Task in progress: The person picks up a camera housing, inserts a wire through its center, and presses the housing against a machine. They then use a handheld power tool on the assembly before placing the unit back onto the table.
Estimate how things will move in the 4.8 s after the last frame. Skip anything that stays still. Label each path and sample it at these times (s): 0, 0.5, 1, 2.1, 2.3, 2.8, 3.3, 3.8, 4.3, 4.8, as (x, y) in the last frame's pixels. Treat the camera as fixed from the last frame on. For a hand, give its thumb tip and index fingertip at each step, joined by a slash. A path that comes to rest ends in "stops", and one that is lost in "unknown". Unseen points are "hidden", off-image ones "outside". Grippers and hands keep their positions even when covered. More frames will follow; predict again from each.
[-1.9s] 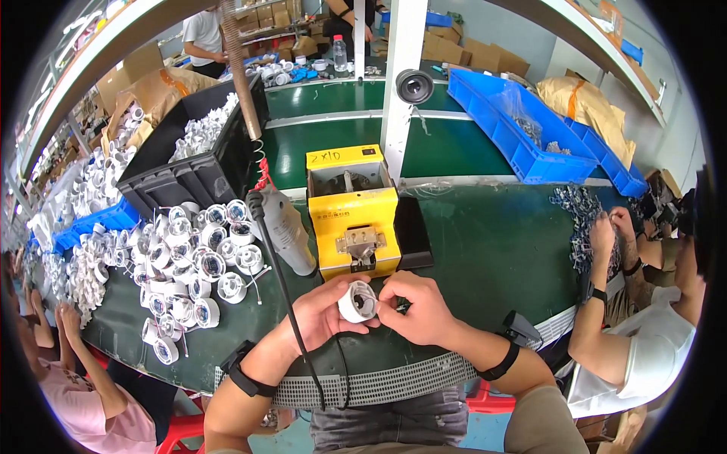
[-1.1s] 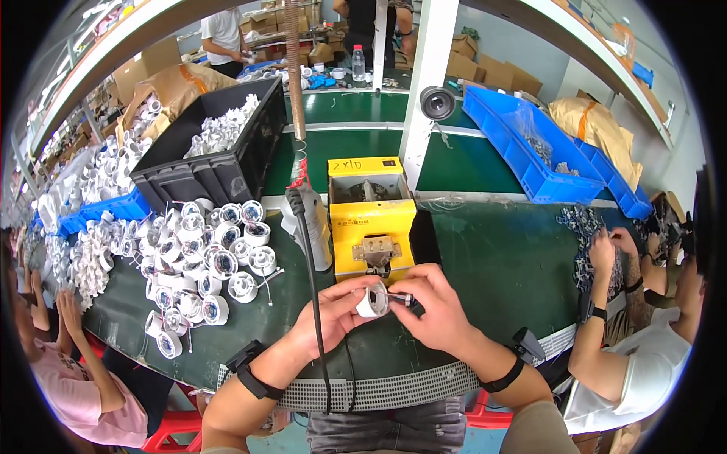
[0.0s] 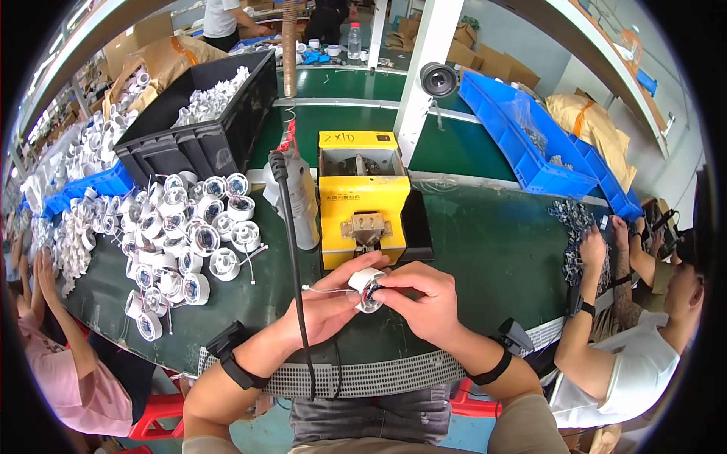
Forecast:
grey electric screwdriver: (295, 199) (295, 199) (295, 199) (434, 166) (428, 163) (423, 173) (409, 229) (398, 225) (299, 197) (299, 197)
white round camera housing with wire: (368, 289) (371, 290) (365, 291) (365, 292) (363, 294) (363, 291) (362, 293) (363, 292) (278, 263) (224, 235)
left hand: (360, 299)/(378, 253) (374, 311)/(367, 241) (372, 305)/(377, 264) (366, 288)/(377, 275) (364, 291)/(374, 279) (362, 289)/(372, 276) (362, 289)/(374, 279) (362, 288)/(372, 277) (281, 268)/(282, 253) (230, 227)/(215, 208)
right hand: (381, 296)/(382, 282) (378, 302)/(382, 275) (380, 301)/(379, 279) (405, 168)/(420, 132) (406, 160)/(411, 138) (392, 179)/(399, 164) (381, 242)/(389, 213) (368, 241)/(378, 219) (425, 234)/(425, 209) (513, 203)/(540, 193)

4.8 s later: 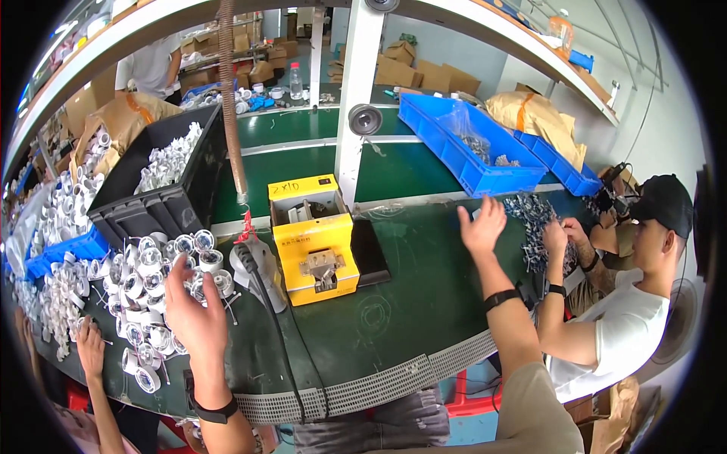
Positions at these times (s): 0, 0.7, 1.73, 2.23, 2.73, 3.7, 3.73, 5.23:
white round camera housing with wire: (479, 215) (339, 323) (323, 330) (320, 327) (325, 327) (331, 325) (331, 324) (338, 327)
left hand: (204, 280)/(189, 265) (335, 327)/(335, 303) (305, 301)/(333, 310) (300, 300)/(326, 308) (306, 302)/(330, 307) (328, 323)/(334, 294) (328, 324)/(334, 294) (330, 323)/(332, 286)
right hand: (461, 212)/(485, 196) (352, 329)/(345, 304) (354, 313)/(348, 310) (352, 312)/(355, 312) (341, 330)/(347, 328) (345, 324)/(337, 315) (345, 324)/(337, 315) (344, 322)/(344, 306)

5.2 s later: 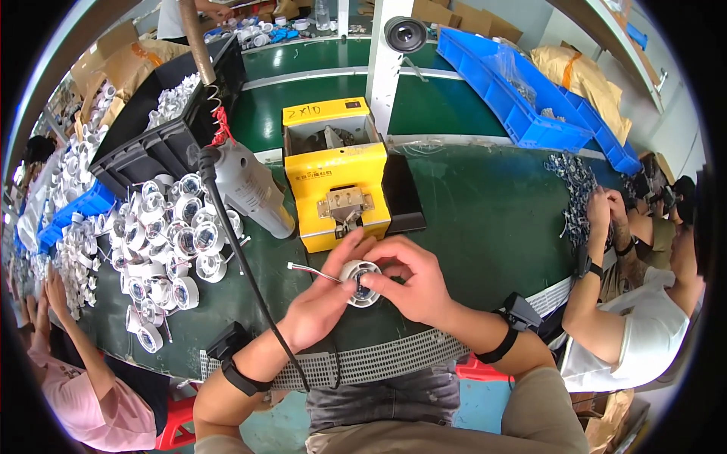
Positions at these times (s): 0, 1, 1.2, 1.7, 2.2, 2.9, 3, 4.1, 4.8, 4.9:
grey electric screwdriver: (250, 190) (422, 132) (410, 134) (417, 150) (412, 196) (391, 200) (389, 198) (359, 205) stops
white round camera housing with wire: (361, 283) (354, 282) (355, 282) (351, 274) (349, 274) (347, 272) (345, 273) (200, 224) hidden hidden
left hand: (352, 279)/(358, 232) (354, 282)/(360, 267) (353, 282)/(360, 267) (350, 272)/(357, 258) (350, 268)/(359, 259) (345, 264)/(354, 253) (345, 264)/(354, 253) (232, 234)/(218, 214) (228, 226)/(215, 212) (235, 222)/(223, 210)
right hand: (369, 277)/(370, 258) (377, 147)/(389, 109) (372, 142)/(382, 116) (372, 165)/(379, 141) (367, 217)/(372, 185) (346, 230)/(350, 192) (346, 232)/(350, 194) (334, 237)/(340, 207) stops

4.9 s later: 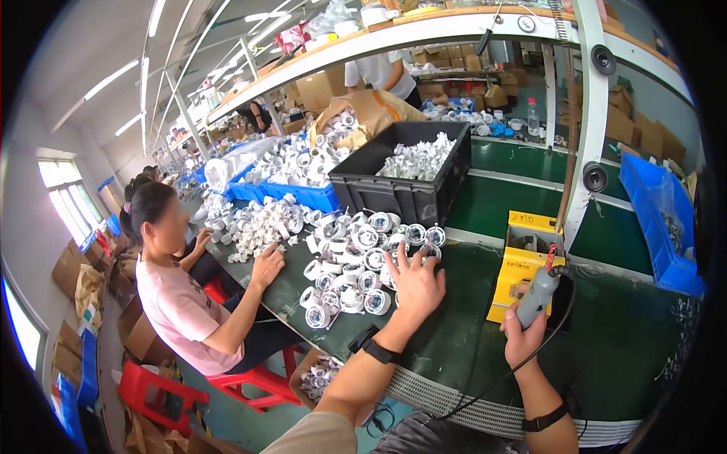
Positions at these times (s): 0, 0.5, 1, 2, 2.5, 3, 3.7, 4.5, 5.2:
grey electric screwdriver: (537, 295) (536, 302) (527, 305) (517, 310) (494, 313) (509, 314) (489, 260) stops
white round camera housing with wire: hidden (645, 308) (645, 308) (645, 308) (645, 308) (645, 308) (650, 312) (515, 330) (504, 351)
left hand: (440, 273)/(435, 260) (480, 292)/(483, 285) (494, 311)/(498, 304) (495, 314)/(498, 304) (486, 328)/(490, 308) (490, 316)/(497, 303) (486, 302)/(487, 300) (518, 344)/(531, 304) (511, 347)/(523, 334)
right hand: (511, 313)/(521, 291) (508, 318)/(519, 308) (495, 322)/(515, 304) (484, 329)/(504, 306) (473, 328)/(499, 305) (481, 328)/(499, 307) (643, 317)/(666, 307) (508, 355)/(528, 317) (534, 352)/(534, 348)

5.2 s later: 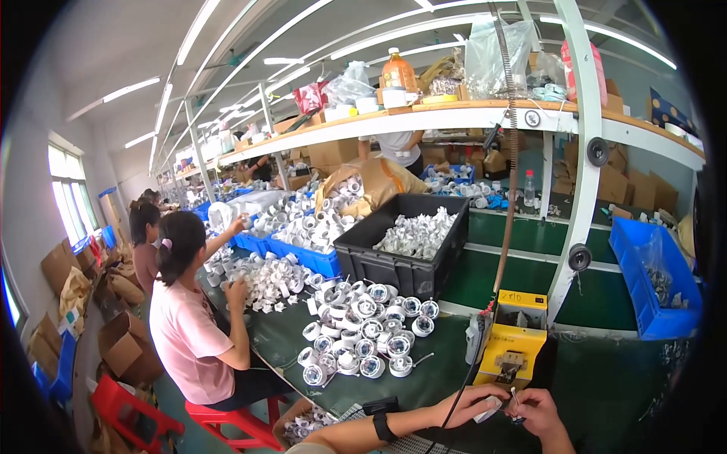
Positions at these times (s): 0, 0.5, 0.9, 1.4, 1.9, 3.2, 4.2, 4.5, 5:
grey electric screwdriver: (477, 337) (477, 337) (477, 337) (477, 337) (477, 337) (477, 337) (564, 329) (562, 348) (552, 360)
white round camera housing with wire: (487, 409) (489, 395) (494, 409) (495, 394) (495, 389) (486, 408) (488, 399) stops
left hand: (494, 405)/(506, 394) (482, 371)/(498, 392) (500, 388)/(513, 391) (497, 382)/(511, 376) (485, 383)/(502, 376) (486, 400)/(499, 391) (490, 397)/(497, 392) unknown
right hand: (516, 408)/(516, 406) (494, 412)/(500, 410) (499, 413)/(507, 408) (508, 406)/(511, 401) (493, 401)/(497, 394) (471, 359)/(493, 328) (535, 329)/(544, 318) (528, 351)/(538, 337) (517, 365)/(529, 349)

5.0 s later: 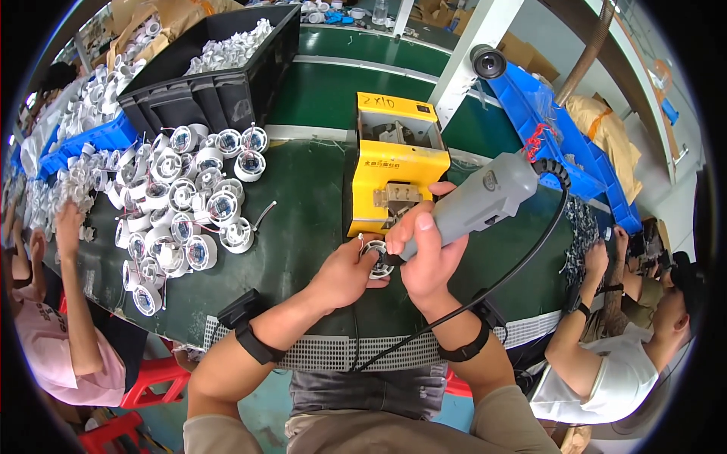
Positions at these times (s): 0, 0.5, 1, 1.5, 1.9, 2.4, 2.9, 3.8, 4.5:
grey electric screwdriver: (471, 204) (452, 205) (445, 207) (422, 194) (417, 194) (403, 196) (397, 198) (370, 194) (370, 194)
white round camera housing with wire: hidden hidden hidden hidden hidden hidden (566, 220) (529, 207) (427, 295)
left hand: (377, 250)/(385, 245) (375, 247)/(382, 243) (280, 194)/(271, 158) (300, 198)/(286, 176) (305, 198)/(296, 182) (321, 209)/(317, 198) (340, 223)/(337, 216) (324, 196)/(326, 191) (403, 283)/(398, 275)
right hand: (421, 214)/(430, 186) (405, 223)/(412, 194) (407, 215)/(417, 190) (388, 208)/(400, 182) (383, 211)/(397, 181) (372, 218)/(389, 188) (362, 224)/(374, 201) (520, 206)/(538, 195) (408, 312)/(416, 261)

